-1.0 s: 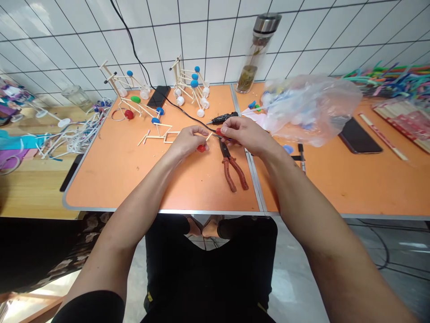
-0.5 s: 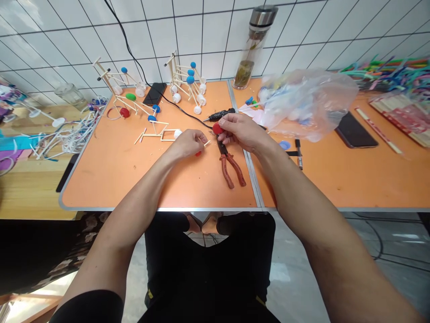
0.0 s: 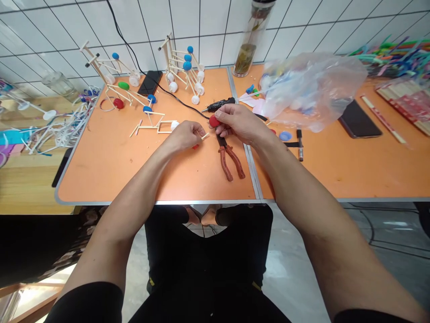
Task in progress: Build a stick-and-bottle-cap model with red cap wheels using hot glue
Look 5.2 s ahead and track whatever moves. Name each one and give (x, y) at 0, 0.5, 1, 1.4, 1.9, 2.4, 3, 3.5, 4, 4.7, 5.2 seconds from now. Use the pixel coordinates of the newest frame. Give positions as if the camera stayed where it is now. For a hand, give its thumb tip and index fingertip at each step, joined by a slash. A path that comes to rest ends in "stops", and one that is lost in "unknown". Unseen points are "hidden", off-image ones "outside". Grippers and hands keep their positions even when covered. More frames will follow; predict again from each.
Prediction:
red bottle cap: (214, 121) (214, 122) (213, 121) (213, 122) (206, 118) (193, 106) (191, 105) (185, 102) (191, 105) stops
purple-handled scissors: hidden hidden hidden hidden hidden (229, 129) (222, 123) (219, 113) (209, 113) (206, 111) (204, 111)
left hand: (198, 144)/(204, 139) (198, 144)/(204, 138) (201, 142)/(204, 138) (204, 131)/(205, 123) (210, 127)/(210, 121) (195, 105)/(197, 96) (191, 102)/(192, 94) (182, 96)/(184, 93) (187, 102)/(191, 97) (187, 102)/(190, 97) (189, 102)/(190, 104)
right hand: (207, 114)/(215, 120) (205, 115)/(215, 117) (205, 114)/(215, 119) (204, 115)/(215, 119) (198, 114)/(212, 118) (227, 108)/(228, 111) (228, 122)/(226, 126) (225, 113)/(222, 114) (206, 116)/(202, 102) (208, 116)/(205, 105) (208, 116)/(204, 106)

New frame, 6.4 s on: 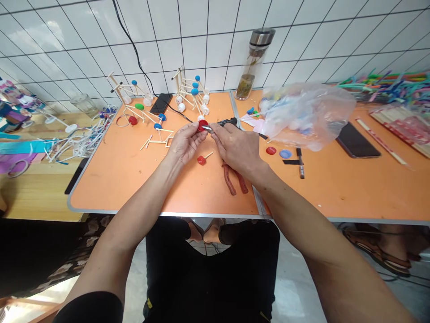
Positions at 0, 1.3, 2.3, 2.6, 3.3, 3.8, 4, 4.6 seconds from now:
left hand: (198, 122)/(199, 124) (198, 123)/(199, 125) (206, 120)/(204, 125) stops
right hand: (214, 134)/(210, 126) (214, 134)/(211, 128) (212, 136)/(210, 128) (210, 131)/(209, 138) (213, 136)/(207, 131) (210, 135)/(214, 138) (211, 134)/(208, 136) (208, 134)/(212, 138)

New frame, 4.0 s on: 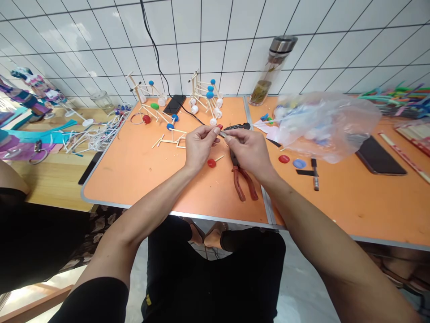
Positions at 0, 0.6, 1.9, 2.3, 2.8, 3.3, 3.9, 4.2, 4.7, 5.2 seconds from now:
right hand: (225, 138)/(222, 139) (223, 137)/(225, 141) (224, 146)/(218, 136) (224, 136)/(223, 140) (222, 144)/(217, 137) (221, 137)/(218, 140) (222, 137)/(218, 141) (223, 145)/(219, 136) (221, 137)/(219, 139) (223, 135)/(222, 139)

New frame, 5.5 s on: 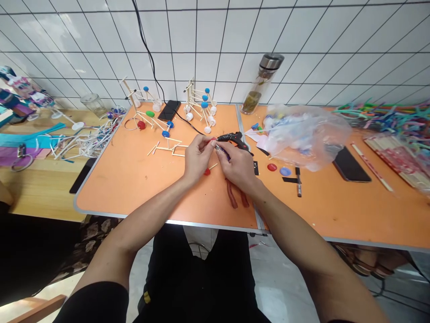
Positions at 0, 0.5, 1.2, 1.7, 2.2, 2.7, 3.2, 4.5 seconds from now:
left hand: (218, 140)/(213, 143) (218, 140)/(217, 137) (216, 140)/(216, 138) (216, 140)/(215, 140) (215, 138)/(217, 136) (216, 139)/(215, 138) (219, 140)/(218, 135) (219, 141)/(217, 139)

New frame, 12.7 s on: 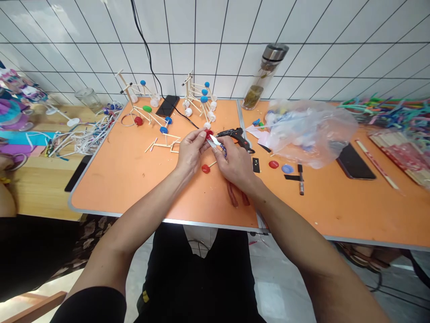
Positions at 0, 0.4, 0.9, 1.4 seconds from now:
left hand: (207, 129)/(207, 129) (204, 130)/(208, 131) (210, 131)/(210, 131) (216, 135)/(214, 132)

